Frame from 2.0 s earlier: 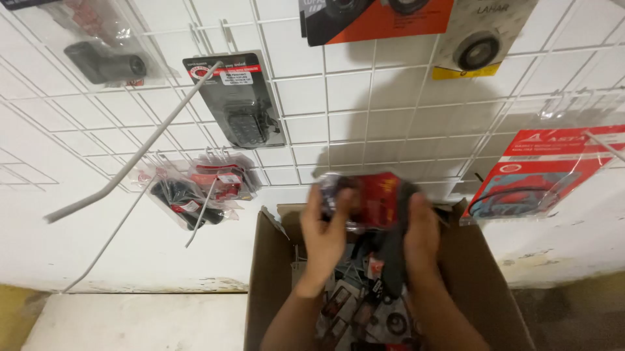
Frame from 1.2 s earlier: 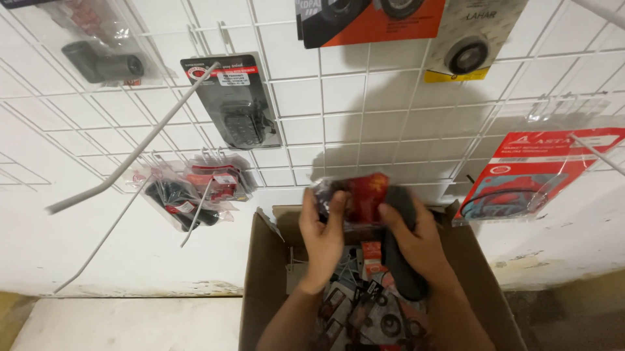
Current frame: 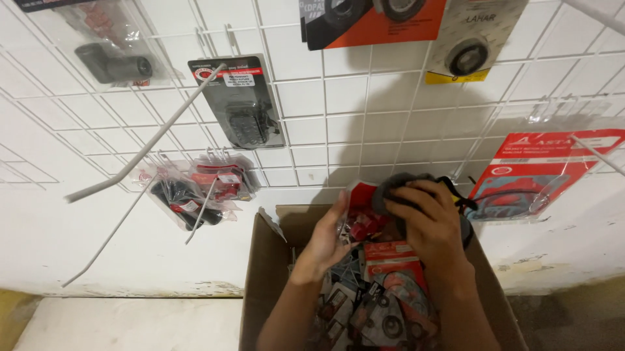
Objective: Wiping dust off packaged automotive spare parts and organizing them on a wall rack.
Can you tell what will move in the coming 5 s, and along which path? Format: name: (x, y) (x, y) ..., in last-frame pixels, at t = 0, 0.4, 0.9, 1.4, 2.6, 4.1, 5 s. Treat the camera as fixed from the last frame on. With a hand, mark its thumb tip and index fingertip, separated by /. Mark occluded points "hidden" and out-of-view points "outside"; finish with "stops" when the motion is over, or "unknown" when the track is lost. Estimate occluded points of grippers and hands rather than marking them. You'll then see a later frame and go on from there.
red and clear spare parts packet: (360, 216) (361, 221) (355, 221) (365, 223) (367, 236) (374, 227) (354, 226)
dark gray cloth with yellow patch: (410, 193) (408, 197) (395, 204) (418, 193) (397, 201) (410, 220) (386, 204)
left hand: (342, 187)/(375, 195) (354, 198)/(377, 198) (354, 201)/(380, 203) (350, 204)/(370, 203) (355, 208)/(386, 203) (364, 215)/(386, 199) (354, 200)/(372, 207)
right hand: (404, 203)/(379, 207) (400, 216)/(374, 222) (381, 239)/(365, 230) (404, 227)/(393, 221) (392, 224)/(378, 216) (411, 217)/(410, 205) (381, 239)/(364, 238)

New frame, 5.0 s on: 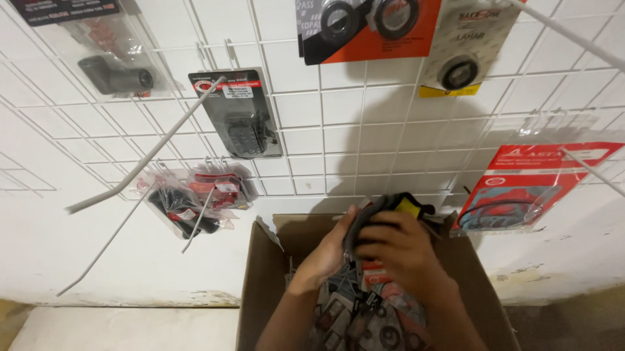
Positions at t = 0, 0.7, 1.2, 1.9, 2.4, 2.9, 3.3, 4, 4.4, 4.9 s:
red and clear spare parts packet: (352, 234) (365, 248) (343, 211) (332, 210) (330, 215) (353, 212) (363, 212) (370, 218) (366, 253) (376, 234)
dark gray cloth with yellow patch: (383, 213) (393, 214) (385, 249) (376, 258) (388, 257) (375, 235) (379, 230) (385, 224) (388, 218) (403, 235)
left hand: (351, 208)/(369, 215) (355, 215)/(377, 206) (312, 201)/(348, 174) (305, 215)/(317, 178) (298, 218)/(307, 179) (334, 214)/(354, 183) (351, 214)/(374, 191) (356, 212)/(384, 195) (356, 217)/(380, 209) (393, 256)/(393, 214)
right hand: (378, 247)/(361, 246) (385, 249)/(371, 242) (377, 234)/(375, 221) (367, 258)/(360, 244) (381, 245)/(377, 232) (365, 269)/(352, 257) (374, 263)/(359, 250) (383, 252)/(368, 242) (385, 243)/(372, 234) (407, 229)/(401, 210)

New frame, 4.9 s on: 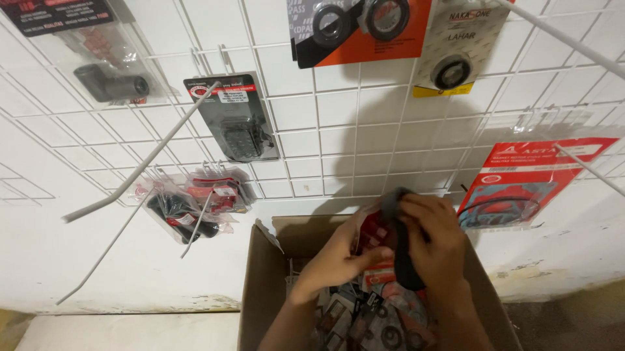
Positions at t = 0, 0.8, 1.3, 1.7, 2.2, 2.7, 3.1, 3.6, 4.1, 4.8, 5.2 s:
red and clear spare parts packet: (373, 232) (367, 233) (357, 224) (345, 219) (334, 213) (336, 216) (323, 210) (329, 218) (330, 219) (352, 225) (340, 220)
dark gray cloth with yellow patch: (399, 232) (385, 233) (392, 249) (382, 247) (382, 250) (378, 238) (351, 246) (355, 267) (353, 254) (385, 256) (370, 263)
left hand: (389, 254)/(389, 212) (367, 244)/(381, 210) (363, 221)/(371, 209) (328, 205)/(341, 218) (302, 193)/(324, 193) (306, 198)/(336, 174) (287, 199)/(313, 176) (302, 228)/(298, 184) (306, 226)/(310, 194) (354, 232)/(361, 194) (334, 219)/(345, 184)
right hand: (403, 227)/(397, 208) (395, 240)/(383, 224) (399, 225)/(398, 209) (386, 227)/(385, 212) (383, 230)/(381, 215) (386, 231)/(385, 226) (366, 244)/(353, 241) (358, 262)/(350, 248) (357, 265)/(345, 254) (373, 249)/(369, 236) (359, 250)/(354, 238)

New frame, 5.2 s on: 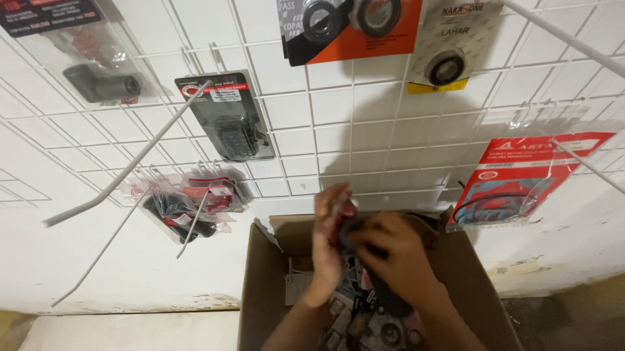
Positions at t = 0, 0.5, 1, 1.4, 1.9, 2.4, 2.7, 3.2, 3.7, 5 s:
red and clear spare parts packet: (340, 219) (329, 213) (325, 221) (333, 221) (349, 230) (360, 246) (343, 236) (334, 228) (354, 205) (349, 236)
dark gray cloth with yellow patch: (371, 261) (377, 273) (383, 269) (387, 266) (403, 258) (395, 254) (403, 271) (412, 262) (387, 255) (366, 251)
left hand: (333, 218)/(345, 183) (294, 206)/(310, 165) (300, 224)/(317, 180) (304, 217)/(326, 178) (331, 217)/(359, 199) (339, 216)/(347, 233) (322, 210)/(329, 221) (297, 203)/(314, 210) (369, 226)/(349, 198) (351, 211)/(365, 214)
right hand: (360, 249)/(355, 236) (361, 260)/(359, 249) (369, 244)/(367, 228) (372, 240)/(371, 226) (391, 236)/(386, 222) (394, 231)/(398, 212) (388, 241)/(389, 224) (401, 237)/(403, 218) (386, 234)/(401, 212) (367, 244)/(361, 232)

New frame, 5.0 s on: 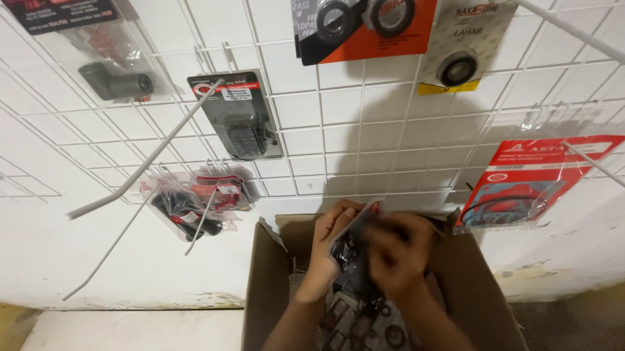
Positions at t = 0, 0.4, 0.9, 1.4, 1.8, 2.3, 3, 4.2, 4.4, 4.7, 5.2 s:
red and clear spare parts packet: (351, 237) (349, 239) (353, 239) (364, 225) (352, 219) (327, 223) (353, 224) (332, 222) (342, 219) (330, 221) (354, 239)
dark gray cloth with yellow patch: (367, 252) (371, 246) (374, 245) (360, 252) (353, 251) (367, 257) (359, 252) (379, 245) (363, 254) (378, 234) (391, 235)
left hand: (353, 212)/(367, 214) (350, 209)/(364, 210) (354, 211)/(368, 217) (353, 211)/(368, 214) (342, 222)/(337, 199) (320, 199)/(327, 202) (346, 217)/(349, 204) (327, 205)/(336, 199) (328, 209)/(330, 194) (330, 206)/(332, 194) (340, 211)/(342, 202)
right hand: (369, 245)/(362, 233) (374, 235)/(372, 222) (370, 234)/(376, 221) (344, 260)/(345, 244) (342, 262)/(337, 248) (356, 243)/(347, 239) (360, 266)/(344, 263) (378, 250)/(359, 242) (365, 269)/(343, 264) (380, 251)/(361, 244) (388, 232)/(377, 219)

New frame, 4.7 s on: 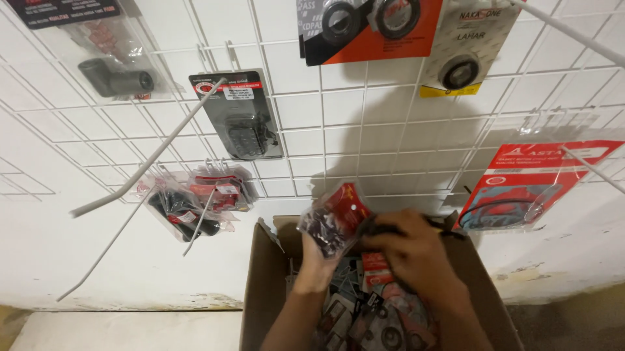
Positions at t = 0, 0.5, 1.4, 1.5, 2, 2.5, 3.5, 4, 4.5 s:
red and clear spare parts packet: (334, 220) (358, 239) (348, 228) (348, 227) (360, 238) (363, 230) hidden hidden (351, 243)
dark gray cloth with yellow patch: (383, 234) (395, 235) (397, 250) (399, 258) (390, 244) (402, 236) (351, 237) (356, 238) (370, 226)
left hand: (334, 206)/(336, 194) (344, 211)/(346, 202) (357, 220)/(359, 203) (360, 218)/(364, 208) (360, 214)/(372, 211) (353, 205)/(368, 208) (347, 224)/(351, 206) (336, 225)/(344, 210) (351, 214)/(365, 208)
right hand: (384, 251)/(366, 243) (393, 232)/(382, 218) (392, 246)/(378, 233) (389, 251)/(375, 240) (382, 235)/(376, 222) (426, 217)/(436, 200) (354, 249)/(342, 223) (356, 249)/(343, 227) (374, 234)/(365, 204)

